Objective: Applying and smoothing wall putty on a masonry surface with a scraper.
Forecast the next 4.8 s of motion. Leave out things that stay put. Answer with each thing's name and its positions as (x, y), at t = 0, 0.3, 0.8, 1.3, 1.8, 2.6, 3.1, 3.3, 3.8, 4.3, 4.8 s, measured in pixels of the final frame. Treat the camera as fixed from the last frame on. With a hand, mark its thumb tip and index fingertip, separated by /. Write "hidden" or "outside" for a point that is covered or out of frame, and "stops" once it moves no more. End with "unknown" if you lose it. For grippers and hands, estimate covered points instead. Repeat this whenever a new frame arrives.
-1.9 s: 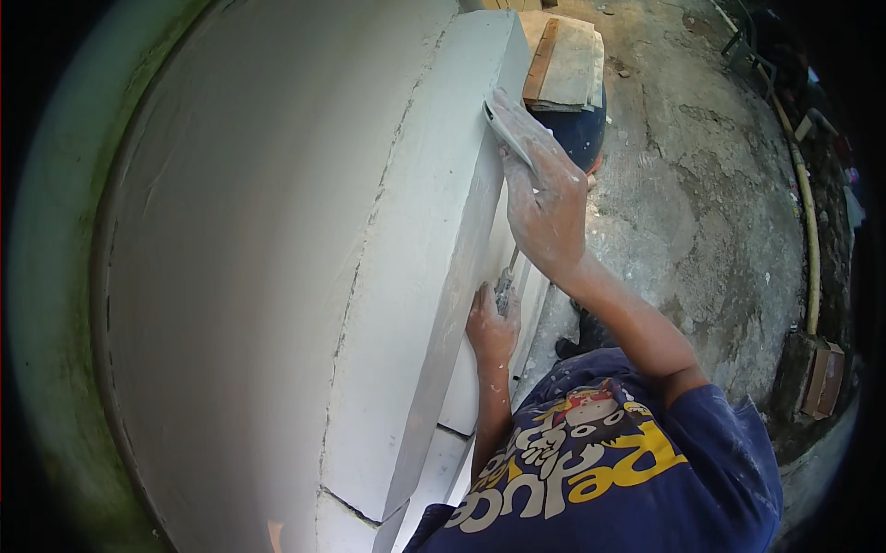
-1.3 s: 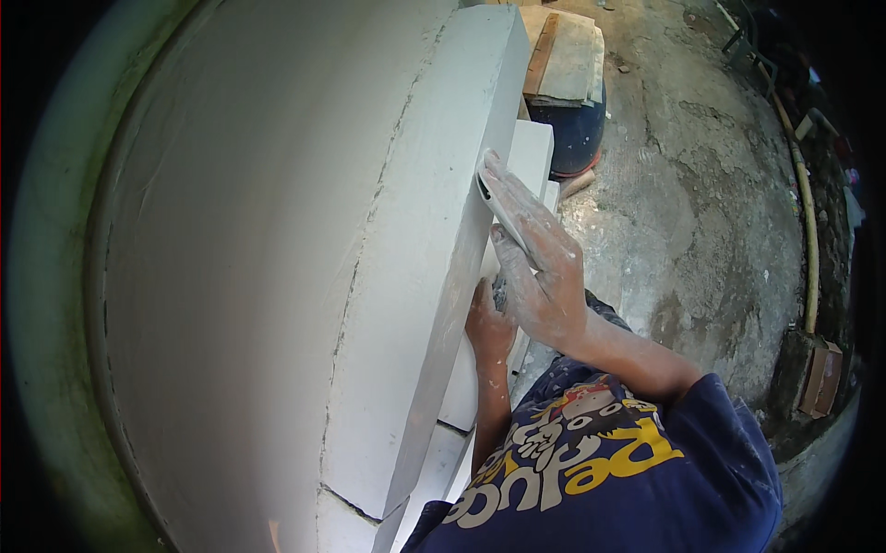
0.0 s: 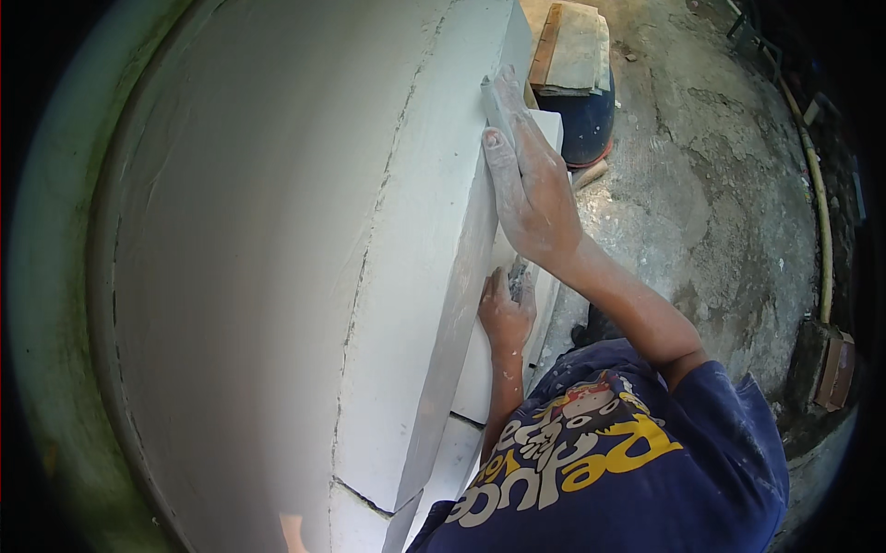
folded gray sandpaper: (498, 118) (497, 186) (508, 94) (517, 125) (514, 176) (512, 176) (530, 116) (519, 186) (536, 114) (526, 143) (515, 194)
putty-stained metal scraper: (519, 270) (523, 268) (529, 264) (526, 266) (522, 287) (524, 290) (532, 260) (532, 260) (533, 260) (529, 264) (556, 217)
right hand: (494, 153)/(492, 99) (496, 183)/(503, 123) (500, 142)/(517, 84) (508, 146)/(515, 108) (520, 176)/(521, 132) (511, 185)/(515, 138) (513, 144)/(518, 117) (509, 179)/(511, 156) (521, 128)/(516, 124) (515, 156)/(514, 136) (501, 190)/(518, 147)

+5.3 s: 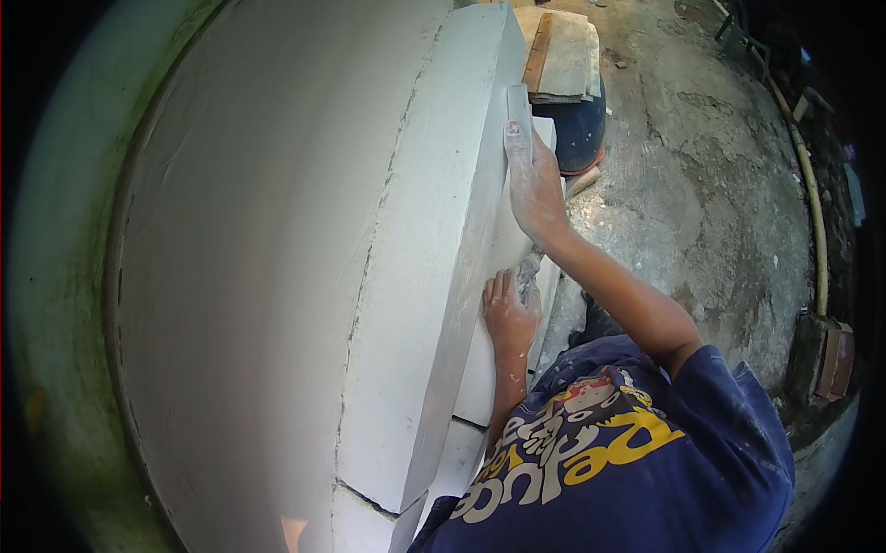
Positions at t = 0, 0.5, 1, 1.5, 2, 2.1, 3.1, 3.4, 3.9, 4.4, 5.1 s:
folded gray sandpaper: (519, 120) (515, 162) (508, 220) (523, 133) (533, 99) (520, 170) (511, 122) (512, 129) (552, 125) (533, 207) (529, 314)
putty-stained metal scraper: (529, 268) (522, 280) (547, 228) (526, 274) (528, 265) (516, 287) (505, 295) (501, 307) (500, 256) (491, 244) (494, 316)
left hand: (532, 288)/(515, 273) (531, 293)/(514, 276) (531, 293)/(513, 277) (531, 289)/(513, 275) (529, 284)/(514, 273) (526, 287)/(512, 277) (514, 296)/(503, 292) (514, 304)/(501, 296) (520, 276)/(504, 274) (520, 273)/(505, 269) (509, 354)/(497, 341)
right hand: (505, 146)/(511, 121) (503, 183)/(506, 153) (502, 203)/(499, 180) (516, 141)/(498, 145) (522, 109)/(500, 124) (514, 157)/(494, 166) (500, 120)/(520, 92) (510, 118)/(513, 101) (550, 122)/(529, 122) (521, 213)/(499, 183) (501, 316)/(496, 260)

